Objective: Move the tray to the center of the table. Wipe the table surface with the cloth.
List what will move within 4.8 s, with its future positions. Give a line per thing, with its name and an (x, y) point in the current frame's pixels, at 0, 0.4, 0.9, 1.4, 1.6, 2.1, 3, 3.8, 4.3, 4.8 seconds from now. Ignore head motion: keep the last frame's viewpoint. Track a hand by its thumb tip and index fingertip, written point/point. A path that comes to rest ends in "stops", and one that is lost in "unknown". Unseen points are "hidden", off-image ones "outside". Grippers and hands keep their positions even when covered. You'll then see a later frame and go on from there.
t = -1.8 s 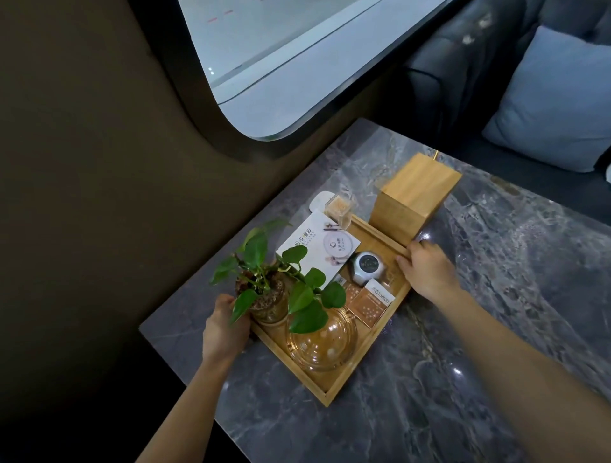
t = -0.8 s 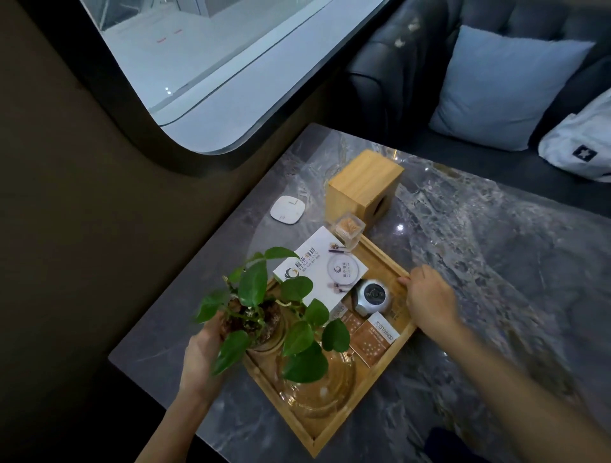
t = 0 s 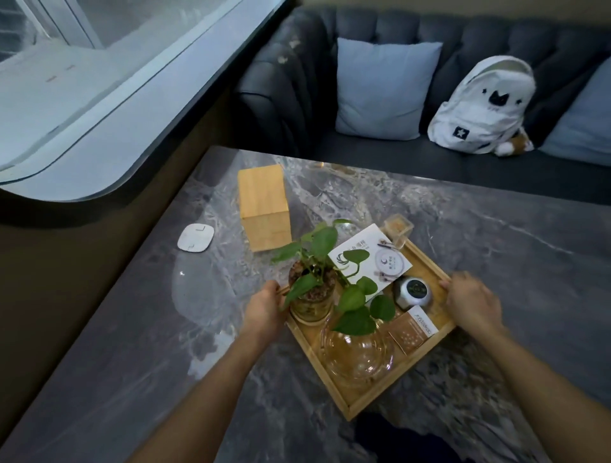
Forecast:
wooden tray with plant and tabletop items: (368, 310) (377, 300) (373, 296) (379, 296) stops
purple cloth: (406, 442) (406, 442) (406, 442) (406, 442) (406, 442) (399, 443) (284, 388) (228, 337) (183, 424) (246, 315)
left hand: (285, 295)/(279, 295) (301, 280)/(296, 274) (296, 276)/(286, 266) (299, 336)/(285, 316) (312, 386)/(295, 344) (315, 420)/(299, 366) (144, 410)/(125, 400) (121, 408)/(94, 397) (98, 421)/(93, 399) (91, 428)/(91, 404)
right hand: (444, 277)/(453, 286) (453, 277)/(460, 284) (448, 284)/(461, 280) (440, 327)/(457, 312) (432, 375)/(451, 354) outside/(399, 427) (268, 421)/(267, 384) (202, 372)/(211, 325) (176, 451)/(156, 427) (233, 311)/(229, 285)

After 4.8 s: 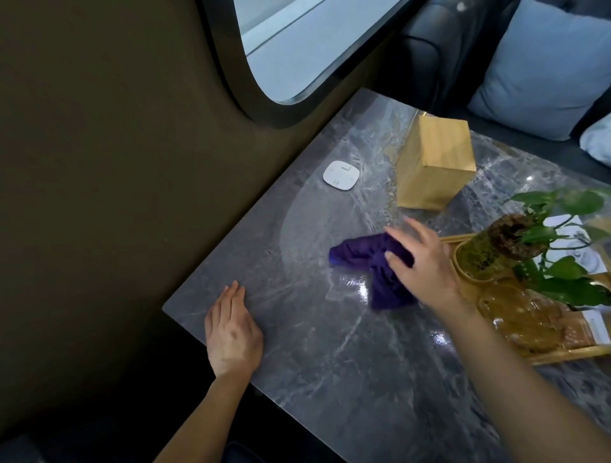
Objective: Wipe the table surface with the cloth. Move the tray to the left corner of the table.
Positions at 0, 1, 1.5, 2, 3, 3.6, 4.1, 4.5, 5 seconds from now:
wooden tray with plant and tabletop items: (539, 291) (539, 291) (539, 291) (539, 291) (539, 291) (544, 292) (535, 296) (537, 304) (480, 320)
purple cloth: (377, 264) (281, 419) (323, 389) (492, 359) (595, 456) (580, 418) stops
left hand: (242, 311)/(237, 292) (243, 313)/(238, 287) (244, 313)/(239, 288) (299, 305)/(276, 281) (474, 320)/(455, 301) (480, 297)/(454, 286) (470, 292)/(450, 283) (462, 296)/(444, 279) (398, 320)/(383, 301)
right hand: (385, 255)/(387, 229) (274, 448)/(270, 433) (336, 401)/(324, 375) (509, 360)/(525, 344) outside/(608, 395) outside outside outside (559, 291)/(563, 297)

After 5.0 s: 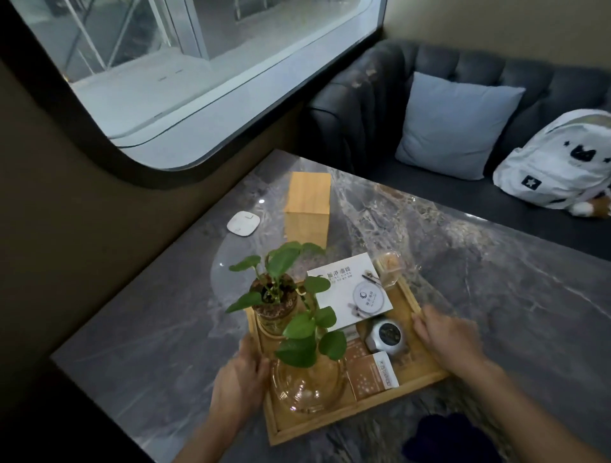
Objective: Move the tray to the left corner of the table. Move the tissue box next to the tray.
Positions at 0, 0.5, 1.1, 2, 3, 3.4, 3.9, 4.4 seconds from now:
wooden tray with plant and tabletop items: (339, 346) (236, 358) (210, 350) (200, 342) (161, 324) (152, 316) stops
left hand: (263, 351)/(255, 334) (159, 413)/(143, 405) (131, 406)/(121, 405) (183, 429)/(94, 403) (131, 394)/(55, 365) (65, 367)/(19, 345) (231, 231)/(210, 208) (301, 182)/(286, 185)
right hand: (414, 313)/(423, 319) (291, 292)/(301, 287) (254, 284)/(267, 282) (262, 345)/(262, 277) (218, 315)/(221, 260) (226, 291)/(235, 239) (288, 235)/(306, 199) (316, 194)/(341, 189)

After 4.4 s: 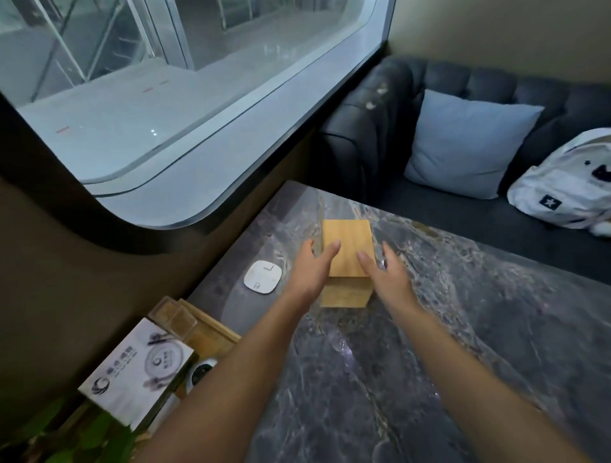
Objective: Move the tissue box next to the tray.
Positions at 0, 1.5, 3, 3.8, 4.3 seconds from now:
wooden tissue box: (347, 262) (313, 278) (271, 287) (249, 290) (219, 276)
left hand: (340, 240)/(315, 236) (279, 260)/(263, 258) (262, 244)/(260, 249) (275, 311)/(240, 281) (232, 296)/(206, 268)
right hand: (356, 251)/(379, 238) (339, 260)/(363, 252) (281, 294)/(293, 303) (277, 283)/(280, 266) (241, 272)/(251, 258)

